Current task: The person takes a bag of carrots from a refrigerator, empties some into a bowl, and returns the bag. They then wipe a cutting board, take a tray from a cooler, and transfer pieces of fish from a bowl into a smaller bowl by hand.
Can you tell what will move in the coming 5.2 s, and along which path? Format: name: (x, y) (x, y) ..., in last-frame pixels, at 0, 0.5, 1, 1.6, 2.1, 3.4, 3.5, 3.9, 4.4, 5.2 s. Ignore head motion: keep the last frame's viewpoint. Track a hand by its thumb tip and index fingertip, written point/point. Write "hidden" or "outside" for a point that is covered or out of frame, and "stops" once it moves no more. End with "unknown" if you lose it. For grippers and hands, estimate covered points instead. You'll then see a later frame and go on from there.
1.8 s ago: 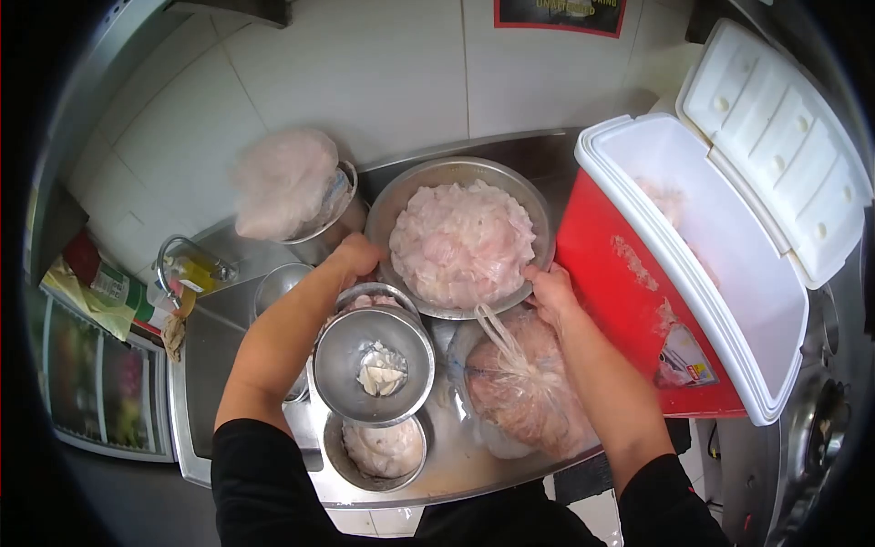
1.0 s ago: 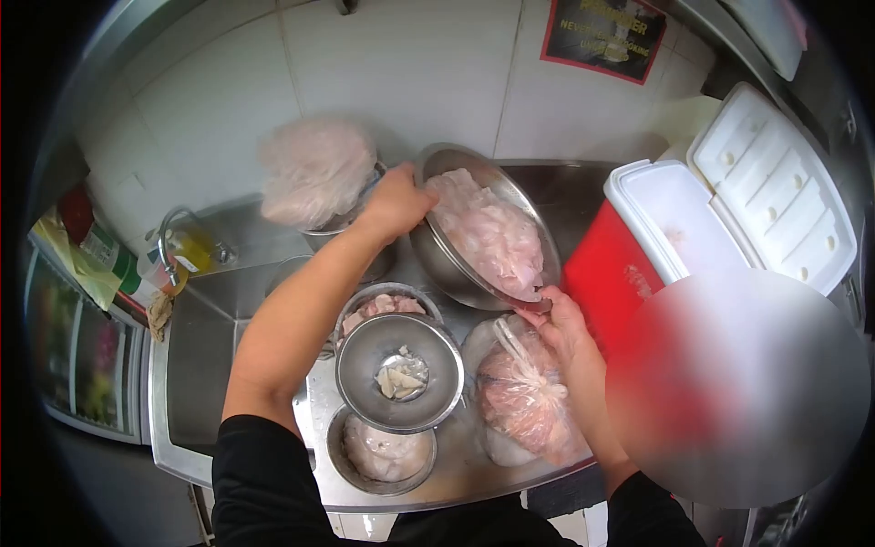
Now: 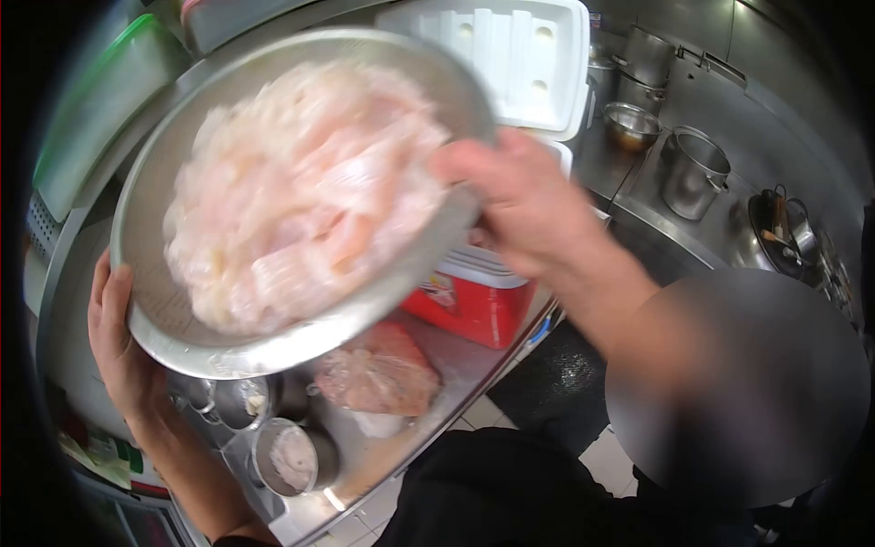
large steel bowl of fish slices: (301, 201) (722, 181) (629, 203) (546, 185) (523, 180) stops
small steel bowl: hidden hidden hidden hidden hidden (489, 310) (491, 314) (508, 316) (536, 345) (556, 264)
left hand: (119, 266)/(134, 236) (666, 193)/(646, 168) (591, 231)/(574, 218) (546, 241)/(551, 250) (520, 253)/(516, 264) (587, 457)/(590, 460) (585, 456)/(589, 459) (601, 457)/(605, 462) (593, 417)/(590, 423) (568, 286)/(556, 296)
right hand: (440, 162)/(422, 144) (782, 224)/(773, 211) (675, 218)/(668, 210) (591, 183)/(586, 181) (566, 179)/(562, 183) (497, 329)/(488, 318) (495, 331)/(485, 317) (499, 315)/(496, 305) (560, 351)/(555, 347) (536, 162)/(523, 153)

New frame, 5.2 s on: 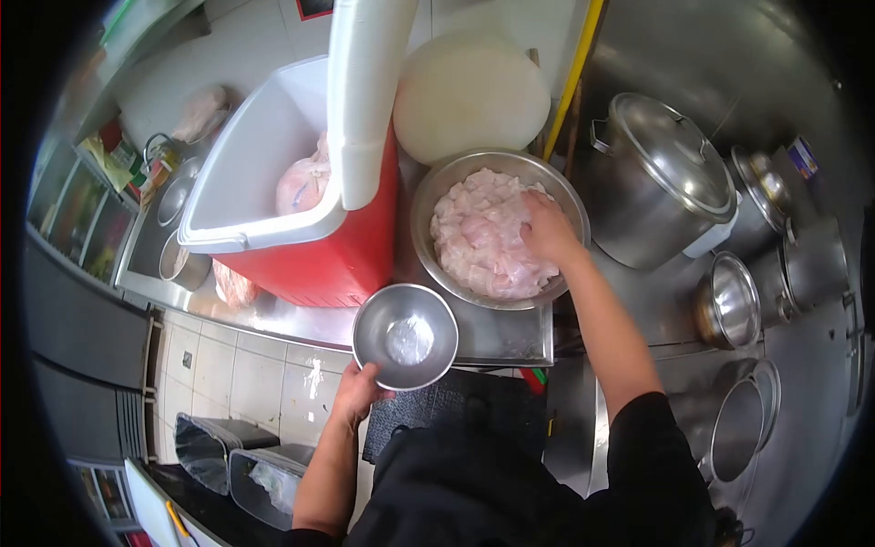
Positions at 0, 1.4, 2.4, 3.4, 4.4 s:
small steel bowl: (405, 336) (436, 307) stops
left hand: (375, 362)/(376, 356) (501, 240)/(499, 226) (504, 230)/(500, 219) (515, 268)/(511, 258) (517, 252)/(512, 232)
right hand: (522, 227)/(522, 205) (534, 236)/(537, 207) (534, 232)/(533, 233) (536, 225)/(528, 214) (511, 225)/(511, 226)

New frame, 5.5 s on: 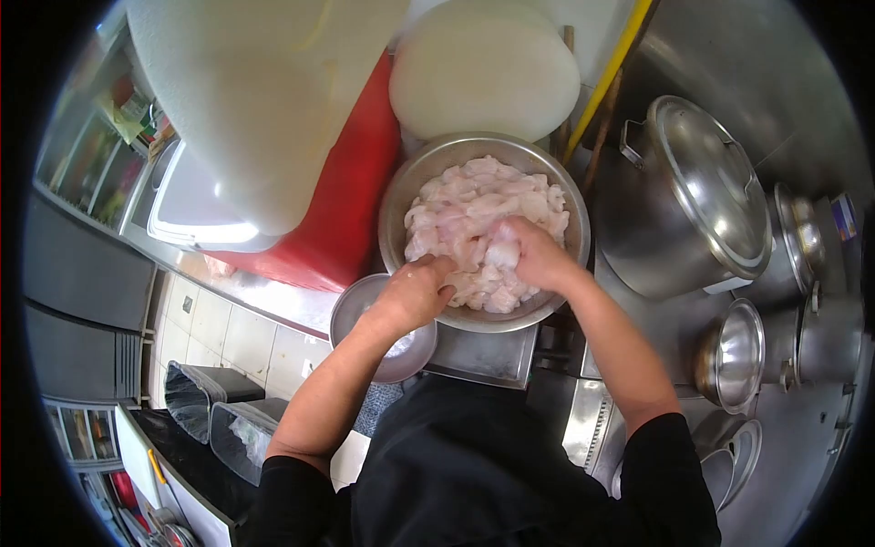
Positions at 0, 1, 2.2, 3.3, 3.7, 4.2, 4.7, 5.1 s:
raw fish slice: (502, 253) (395, 327) hidden hidden hidden hidden hidden hidden
raw fish slice: hidden hidden (513, 227) (416, 286) (397, 334) stops
left hand: (451, 286)/(453, 270) (420, 300)/(414, 270) (453, 299)/(442, 264) (408, 295)/(405, 270) (438, 260)/(441, 233) (456, 224)/(459, 216) (447, 243)/(451, 224) (438, 241)/(437, 221)
right hand: (500, 258)/(496, 232) (529, 251)/(523, 238) (511, 226)/(511, 219) (453, 273)/(439, 248) (530, 244)/(525, 223) (551, 230)/(548, 218) (485, 260)/(481, 230) (534, 201)/(529, 199)

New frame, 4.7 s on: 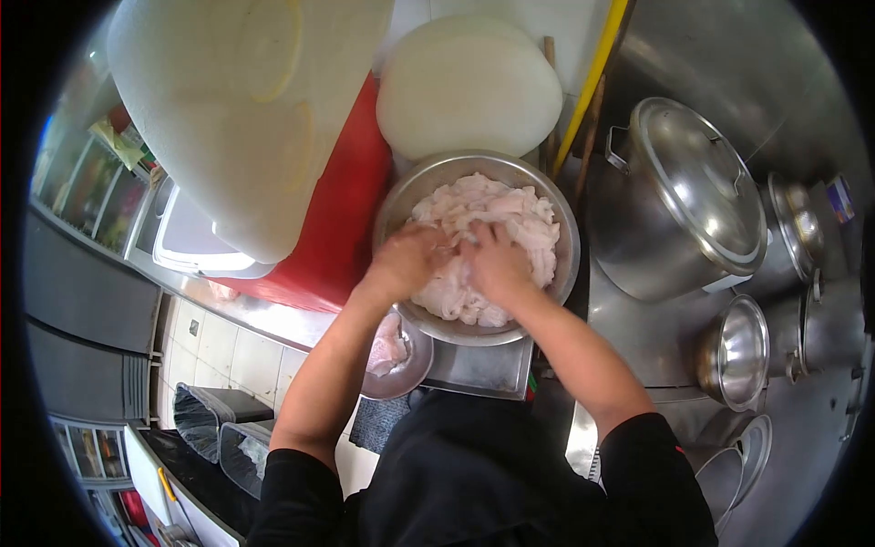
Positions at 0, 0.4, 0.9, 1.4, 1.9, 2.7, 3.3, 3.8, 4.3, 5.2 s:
raw fish slice: hidden hidden hidden hidden (482, 226) (383, 346) (383, 346) hidden hidden hidden
raw fish slice: hidden hidden hidden hidden hidden (419, 241) (428, 249) (388, 319) (386, 349) (386, 349)
left hand: (438, 261)/(441, 242) (430, 259)/(428, 240) (458, 285)/(453, 254) (439, 248)/(435, 230) (464, 248)/(469, 236) (430, 249)/(431, 238) (417, 230)/(435, 227) (389, 305)/(394, 294) (427, 279)/(429, 267) (441, 250)/(434, 237)
right hand: (476, 276)/(471, 247) (520, 215)/(516, 213) (520, 240)/(509, 217) (520, 237)/(510, 220) (491, 215)/(483, 219) (494, 227)/(481, 208) (463, 252)/(465, 240) (460, 264)/(457, 250) (486, 245)/(476, 225) (496, 269)/(491, 254)

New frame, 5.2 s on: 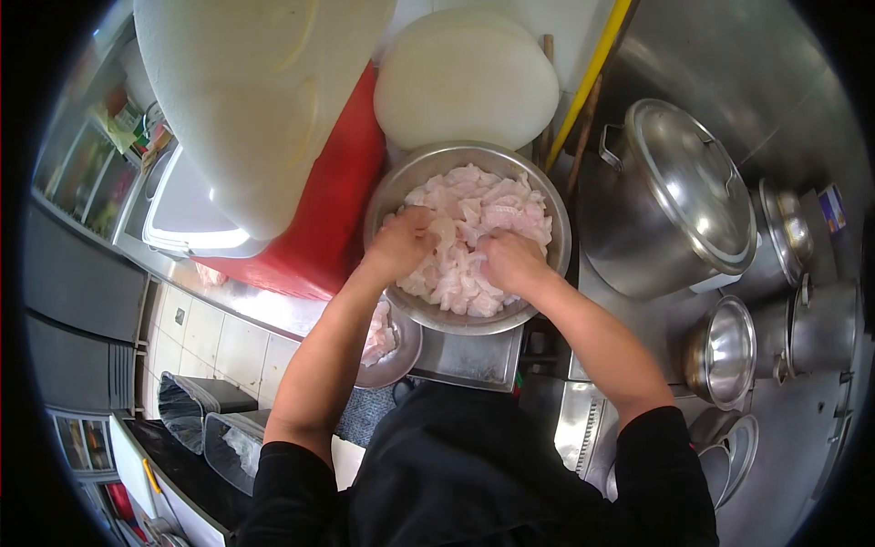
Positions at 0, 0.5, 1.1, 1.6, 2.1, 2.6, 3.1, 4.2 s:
raw fish slice: hidden (490, 233) (389, 325) (378, 344) stops
left hand: (434, 238)/(427, 225) (477, 235)/(480, 232) (397, 317)/(393, 295) (445, 255)/(450, 241) (428, 214)/(435, 212) (450, 243)/(454, 237) (473, 284)/(485, 265) (463, 197)/(471, 202)
right hand: (488, 259)/(483, 244) (500, 221)/(477, 214) (508, 221)/(506, 205) (525, 237)/(527, 224) (526, 225)/(525, 209) (493, 257)/(484, 249) (491, 285)/(493, 263) (484, 224)/(479, 210)

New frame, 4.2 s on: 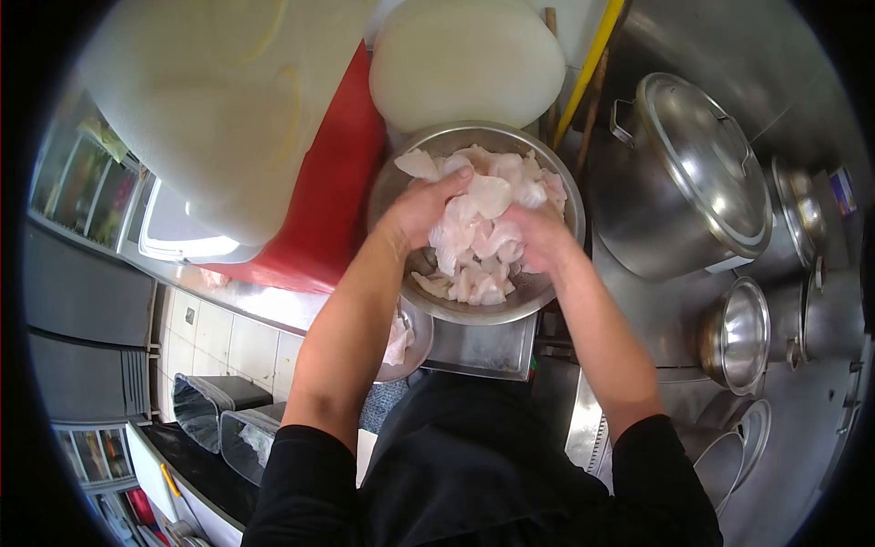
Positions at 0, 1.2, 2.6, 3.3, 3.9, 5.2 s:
left hand: (469, 181)/(478, 185) (471, 267)/(472, 256) (457, 268)/(464, 251) (407, 279)/(409, 260) (447, 197)/(447, 207) (445, 206)/(452, 207)
right hand: (492, 209)/(487, 193) (514, 209)/(520, 200) (513, 178)/(513, 176) (466, 212)/(468, 195) (444, 237)/(462, 194) (543, 197)/(530, 183)

